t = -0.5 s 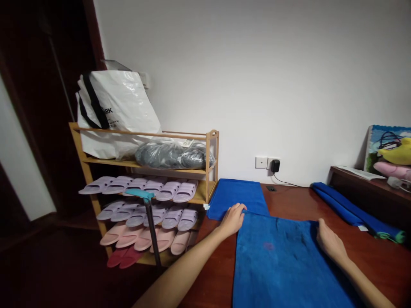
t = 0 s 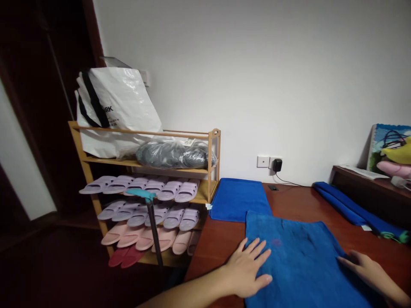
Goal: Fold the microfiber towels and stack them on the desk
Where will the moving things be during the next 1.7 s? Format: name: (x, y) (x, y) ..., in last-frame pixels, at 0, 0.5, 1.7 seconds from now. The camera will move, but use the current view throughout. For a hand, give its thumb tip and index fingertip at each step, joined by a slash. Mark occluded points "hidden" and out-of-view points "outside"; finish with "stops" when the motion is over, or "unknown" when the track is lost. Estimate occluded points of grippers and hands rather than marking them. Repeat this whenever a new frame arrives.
light blue towel with pink stain: (297, 259) (302, 277) (307, 278)
left hand: (273, 286)/(273, 254) (270, 272)/(271, 249) (268, 265)/(269, 270)
right hand: (339, 256)/(345, 262) (349, 270)/(349, 272) (333, 276)/(327, 253)

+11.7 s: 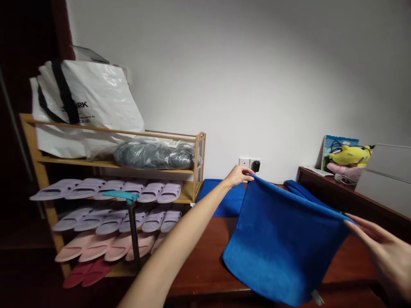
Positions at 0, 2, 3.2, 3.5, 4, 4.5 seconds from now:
light blue towel with pink stain: (283, 240) (237, 259) (227, 239) (225, 247) (227, 257) (230, 272)
left hand: (253, 181)/(256, 176) (175, 178)/(168, 193) (210, 205)/(214, 201) (223, 213)/(221, 203) (223, 215)/(219, 205) (224, 236)/(220, 221)

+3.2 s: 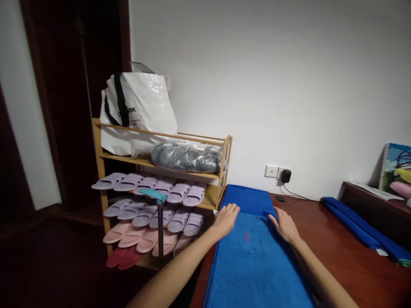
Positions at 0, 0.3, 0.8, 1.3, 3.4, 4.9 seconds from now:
light blue towel with pink stain: (256, 261) (253, 271) (254, 283) outside outside (272, 248)
left hand: (236, 214)/(240, 210) (249, 226)/(246, 213) (250, 229)/(244, 215) (253, 259)/(246, 236) (199, 277)/(200, 276) (239, 173)/(235, 176)
right hand: (270, 216)/(271, 208) (257, 226)/(258, 215) (261, 229)/(265, 218) (269, 258)/(271, 238) unknown

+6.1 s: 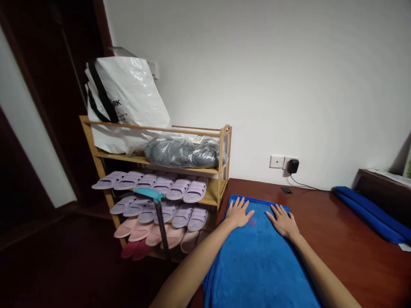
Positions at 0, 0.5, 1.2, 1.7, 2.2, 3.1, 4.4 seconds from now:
light blue towel with pink stain: (258, 255) (263, 259) (258, 238) (252, 207) (256, 205) stops
royal blue towel with white tag: (369, 215) (369, 215) (369, 215) (369, 215) (369, 215) (365, 218) (339, 237)
left hand: (253, 211)/(249, 202) (256, 282)/(258, 247) (259, 277)/(259, 245) unknown
right hand: (266, 213)/(269, 205) (282, 276)/(279, 247) (274, 274)/(273, 245) (263, 225)/(264, 212) (322, 227)/(321, 218) (368, 237)/(373, 239) (341, 219)/(353, 215)

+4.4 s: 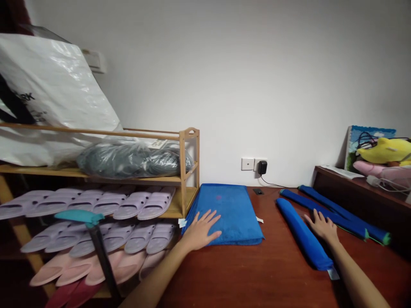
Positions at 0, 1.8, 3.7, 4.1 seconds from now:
royal blue towel with white tag: (303, 233) hidden outside outside
right hand: (304, 215)/(314, 209) outside outside outside/(350, 304)

